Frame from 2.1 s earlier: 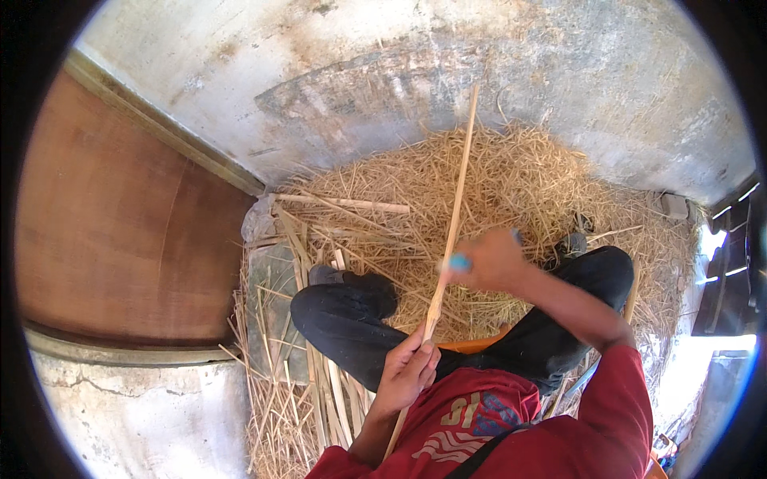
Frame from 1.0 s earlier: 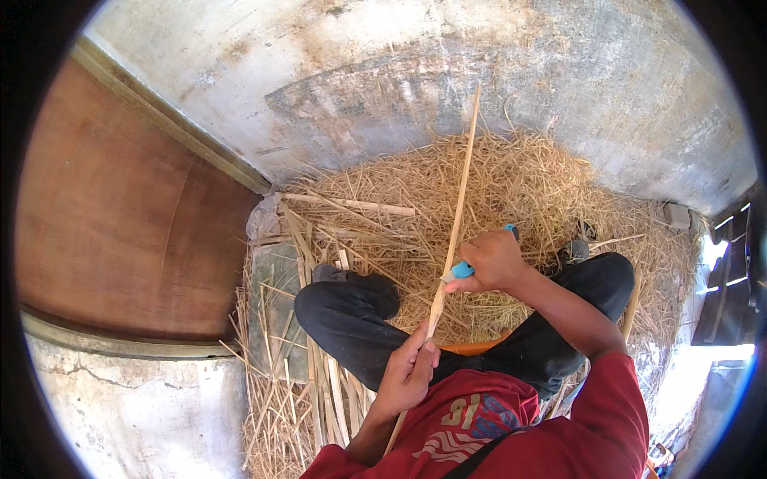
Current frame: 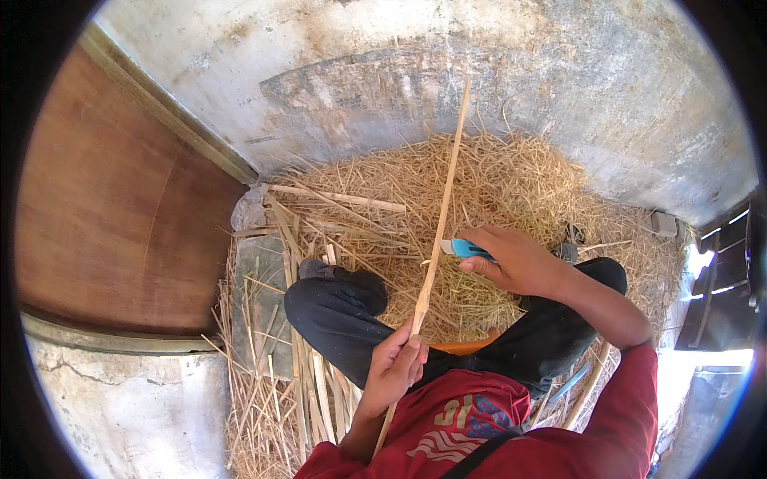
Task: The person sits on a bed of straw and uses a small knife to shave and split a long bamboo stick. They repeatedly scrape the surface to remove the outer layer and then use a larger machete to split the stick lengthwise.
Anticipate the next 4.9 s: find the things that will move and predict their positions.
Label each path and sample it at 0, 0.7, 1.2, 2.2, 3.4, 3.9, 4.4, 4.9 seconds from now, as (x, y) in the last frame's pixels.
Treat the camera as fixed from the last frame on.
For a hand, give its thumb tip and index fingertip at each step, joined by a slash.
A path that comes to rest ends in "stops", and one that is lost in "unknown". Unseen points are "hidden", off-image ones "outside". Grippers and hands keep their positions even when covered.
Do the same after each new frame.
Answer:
long bamboo strip: (433, 266) (438, 252) (439, 257) (436, 264) (436, 272) (455, 279) (445, 272) (484, 286)
blue utility knife: (471, 249) (455, 270) (462, 248) (456, 273) (464, 246) (494, 195) (465, 262) (555, 143)
left hand: (415, 341)/(417, 311) (426, 324)/(424, 294) (428, 331)/(429, 302) (424, 330)/(428, 301) (424, 348)/(421, 310) (426, 359)/(427, 323) (426, 359)/(426, 323) (430, 400)/(432, 369)
right hand: (466, 267)/(466, 242) (449, 277)/(478, 257) (450, 262)/(479, 249) (446, 281)/(471, 264) (448, 267)/(476, 247) (463, 213)/(486, 222) (461, 242)/(491, 241) (534, 140)/(556, 164)

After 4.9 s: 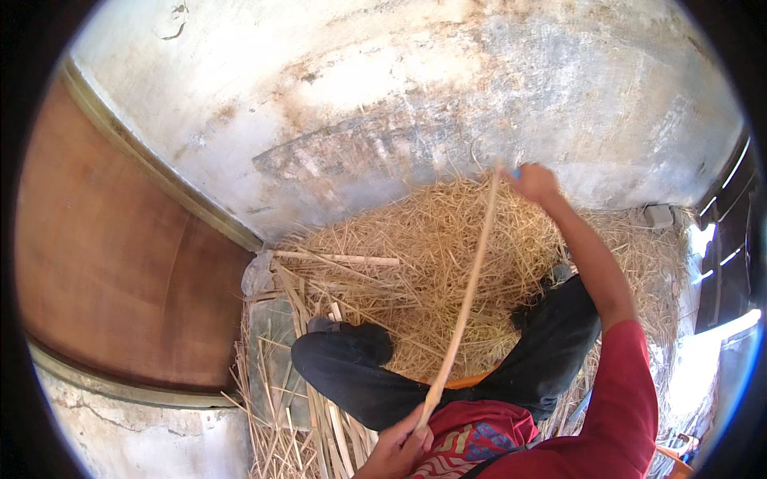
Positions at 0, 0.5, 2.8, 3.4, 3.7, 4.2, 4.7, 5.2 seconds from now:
long bamboo strip: (461, 323) (408, 312) (463, 310) (411, 300) (417, 293) (424, 307) (439, 308) (431, 323)
blue utility knife: (518, 174) (451, 301) (514, 163) (446, 321) (442, 296) (455, 232) (475, 209) (538, 163)
left hand: (423, 431)/(424, 403) (401, 361)/(415, 350) (427, 408)/(444, 411) (402, 370)/(416, 365) (408, 366)/(422, 363) (415, 377)/(427, 372) (425, 393)/(436, 387) (417, 416)/(424, 410)
right hand: (496, 177)/(524, 193) (442, 306)/(461, 290) (499, 167)/(524, 170) (439, 328)/(465, 304) (430, 308)/(453, 288) (433, 260)/(455, 258) (459, 208)/(481, 215) (521, 154)/(540, 180)

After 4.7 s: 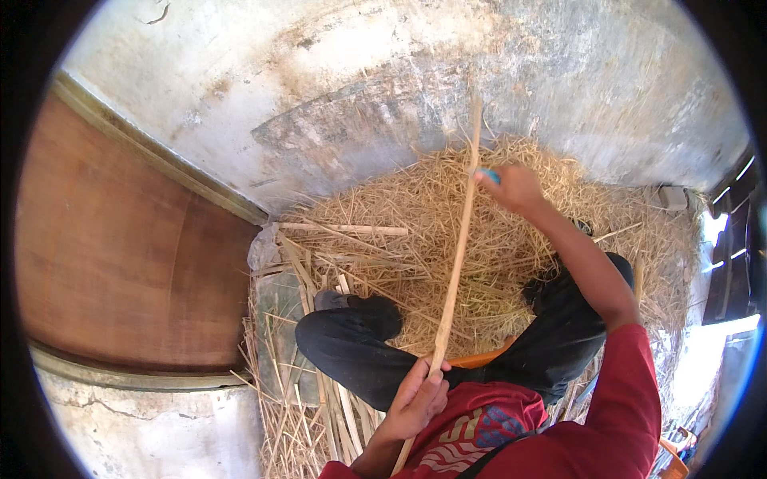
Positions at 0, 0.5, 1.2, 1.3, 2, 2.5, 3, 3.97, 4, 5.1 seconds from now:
long bamboo strip: (453, 285) (444, 300) (421, 273) (424, 274) (426, 274) (430, 276) (430, 283) (438, 276) (441, 273) (446, 281)
blue utility knife: (493, 177) (559, 131) (446, 284) (454, 228) (455, 248) (453, 273) (457, 242) (472, 280) (466, 294) (478, 193)
left hand: (437, 376)/(448, 370) (427, 400)/(434, 393) (416, 362)/(426, 352) (419, 363)/(428, 356) (420, 363)/(429, 355) (424, 368)/(433, 360) (426, 375)/(431, 365) (428, 350)/(440, 335) (429, 349)/(442, 334) (430, 356)/(442, 337)
right hand: (475, 175)/(498, 184) (541, 120)/(560, 150) (434, 303)/(463, 271) (438, 246)/(466, 233) (437, 274)/(467, 254) (442, 276)/(471, 256) (442, 256)/(470, 245) (463, 289)/(496, 268) (462, 299)/(495, 274) (448, 228)/(476, 224)

